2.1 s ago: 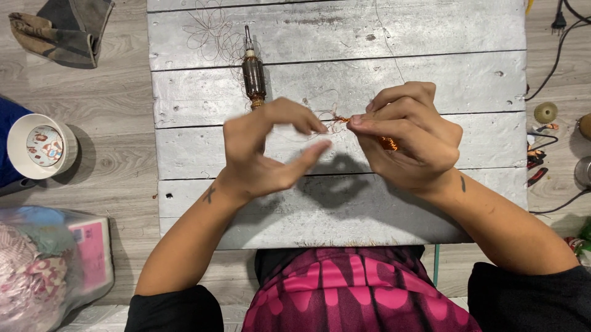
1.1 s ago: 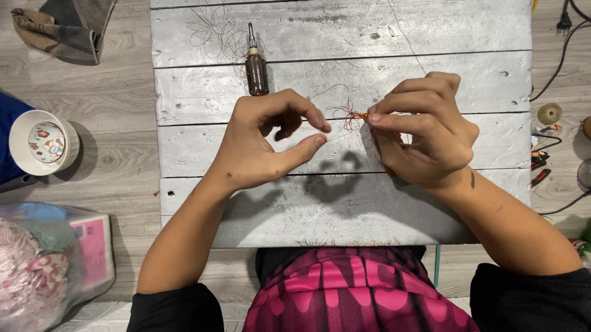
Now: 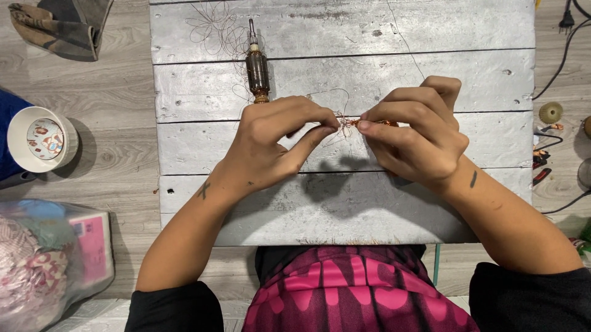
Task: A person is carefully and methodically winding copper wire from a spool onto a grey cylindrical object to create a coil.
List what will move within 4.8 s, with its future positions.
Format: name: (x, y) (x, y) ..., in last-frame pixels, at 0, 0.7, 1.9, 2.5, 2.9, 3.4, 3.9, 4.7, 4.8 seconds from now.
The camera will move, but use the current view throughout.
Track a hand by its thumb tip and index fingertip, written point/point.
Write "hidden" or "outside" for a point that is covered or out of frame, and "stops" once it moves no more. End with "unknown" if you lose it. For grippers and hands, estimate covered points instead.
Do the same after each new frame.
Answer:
tangled copper wire bundle: (350, 123) (355, 112) (343, 123) (342, 121) (344, 111) (350, 107) (362, 112) (353, 124) (353, 124)
left hand: (331, 129)/(336, 124) (295, 98)/(295, 96) (325, 120)/(323, 116) (316, 114)/(323, 116) (322, 113)/(325, 112) (325, 111)/(333, 110) (335, 117)/(339, 129) (341, 135)/(343, 138) (341, 136)/(343, 139)
right hand: (364, 118)/(363, 125) (371, 107)/(371, 119) (368, 126)/(355, 129) (365, 124)/(355, 128) (361, 111)/(343, 116) (329, 131)/(344, 108) (355, 114)/(352, 119) (351, 120)/(355, 133) (351, 123)/(354, 131)

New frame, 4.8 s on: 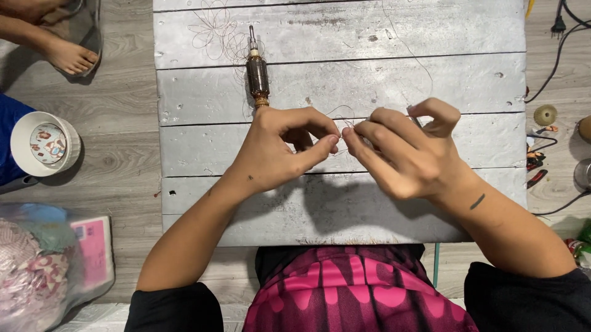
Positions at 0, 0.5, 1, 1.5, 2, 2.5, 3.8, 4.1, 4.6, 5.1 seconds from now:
tangled copper wire bundle: (349, 127) (353, 138) (354, 129) (363, 121) (351, 130) (350, 138) (354, 144) stops
left hand: (338, 139)/(340, 142) (338, 148)/(341, 144) (323, 126)/(324, 120) (316, 116)/(315, 104) (334, 136)/(336, 139) (336, 148)/(338, 149) (332, 147)/(335, 135) (335, 150)/(336, 153) (331, 150)/(334, 153) (325, 151)/(329, 132)
right hand: (348, 126)/(350, 134) (347, 126)/(360, 136) (357, 120)/(367, 138) (361, 122)/(370, 130) (351, 133)/(358, 140) (354, 137)/(358, 145) (351, 139)/(364, 150) (361, 148)/(357, 157) (348, 142)/(357, 155) (346, 140)/(360, 148)

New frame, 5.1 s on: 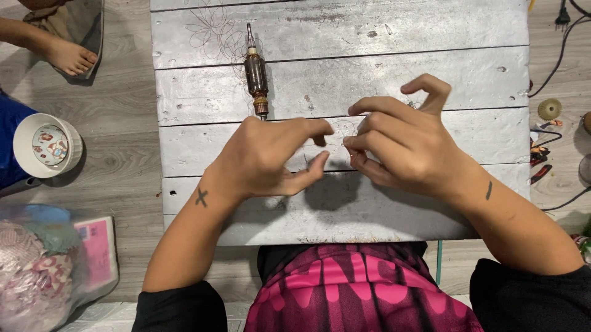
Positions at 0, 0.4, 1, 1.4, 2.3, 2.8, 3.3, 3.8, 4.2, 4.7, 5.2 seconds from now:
tangled copper wire bundle: (350, 143) (349, 135) (353, 138) (351, 154) (349, 130) (356, 123) (341, 106) (347, 115) (357, 115) (350, 115) (350, 127)
left hand: (324, 150)/(328, 131) (327, 153)/(329, 161) (332, 158)/(334, 159) (341, 155)/(335, 157) (335, 133)/(336, 133) (327, 121)/(324, 122) (311, 99)/(311, 101) (313, 105)/(312, 110) (326, 123)/(329, 120) (322, 131)/(311, 131) (339, 155)/(331, 140)
right hand: (346, 139)/(359, 147) (356, 143)/(356, 153) (356, 143)/(354, 154) (348, 147)/(360, 154) (362, 129)/(352, 136) (357, 123)/(375, 123) (377, 109)/(384, 98) (396, 111)/(370, 79) (445, 52)/(436, 47) (402, 97)/(403, 51) (344, 142)/(358, 117)

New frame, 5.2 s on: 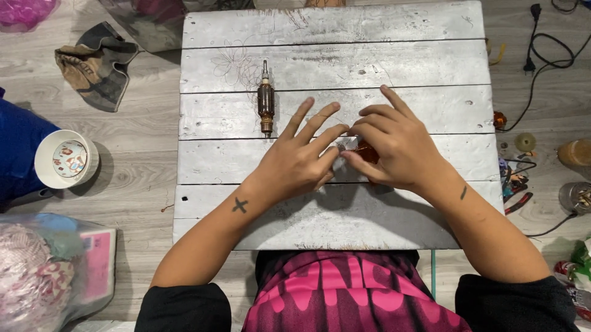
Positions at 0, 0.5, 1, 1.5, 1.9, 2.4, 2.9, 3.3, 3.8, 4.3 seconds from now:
tangled copper wire bundle: (345, 140) (366, 122) hidden hidden hidden (400, 97) (365, 103) (325, 88) (326, 112) (338, 121)
motor armature: (266, 101) (266, 101) (266, 101) (263, 100) (235, 99) (241, 93) stops
grey cylinder wound with copper wire: (368, 155) (372, 161) (387, 158) (402, 151) (403, 150) (403, 150) (403, 150) (406, 144) stops
left hand: (336, 166)/(330, 151) (347, 162)/(347, 131) (302, 129)/(307, 114) (265, 126)/(250, 124) (212, 106)/(205, 115) (260, 79)/(255, 58) (339, 99)/(353, 80) (298, 84)/(314, 76) (305, 110)/(313, 103) (337, 136)/(332, 123)
right hand: (340, 152)/(352, 131) (366, 123)/(368, 116) (423, 91)/(407, 58) (420, 95)/(422, 77) (418, 95)/(421, 77) (402, 98)/(394, 86) (375, 146)/(390, 89) (394, 163)/(420, 119) (343, 138)/(344, 113) (344, 126)/(341, 124)

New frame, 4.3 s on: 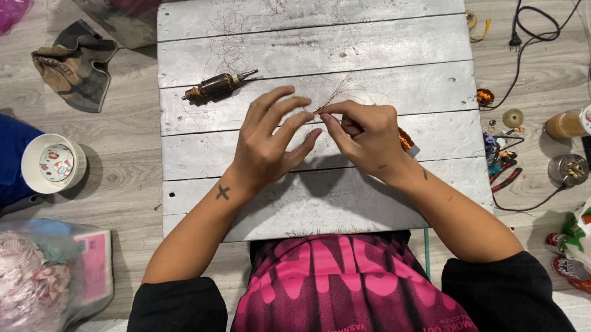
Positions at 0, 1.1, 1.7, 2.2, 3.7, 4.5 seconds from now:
tangled copper wire bundle: (320, 111) (323, 129) (321, 129) (321, 131) (326, 145) (326, 136)
left hand: (320, 127)/(313, 114) (322, 135)/(315, 130) (309, 138)/(322, 138) (313, 134)/(320, 136) (317, 146)/(317, 143) (284, 129)/(303, 107)
right hand: (327, 116)/(323, 114) (329, 132)/(330, 129) (330, 134)/(334, 134) (327, 130)/(327, 130) (329, 134)/(338, 144) (329, 132)/(338, 135)

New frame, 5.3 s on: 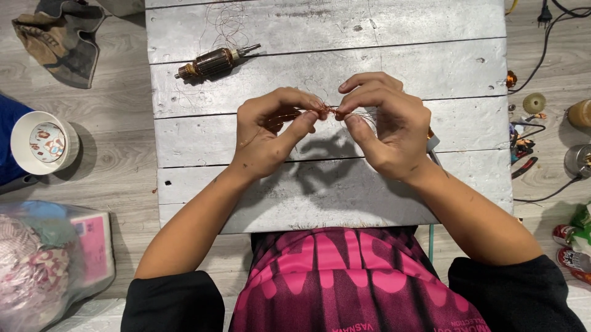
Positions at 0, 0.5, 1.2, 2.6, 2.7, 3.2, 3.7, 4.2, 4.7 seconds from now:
tangled copper wire bundle: (330, 109) (326, 107) (315, 100) (323, 108) (322, 108) (332, 96) (320, 98) (329, 104) (338, 99)
left hand: (316, 113)/(319, 109) (327, 120)/(313, 99) (320, 108)/(324, 96) (321, 115)/(318, 116) (321, 116)/(320, 107) (325, 121)/(335, 110) (321, 107)/(331, 103) (330, 114)/(336, 112) (336, 122)/(337, 110)
right hand: (348, 112)/(342, 111) (344, 108)/(342, 105) (392, 88)/(365, 82) (342, 106)/(347, 113) (342, 106)/(347, 114) (349, 101)/(344, 106) (333, 152)/(336, 101) (335, 103)/(347, 111) (347, 96)/(355, 111)

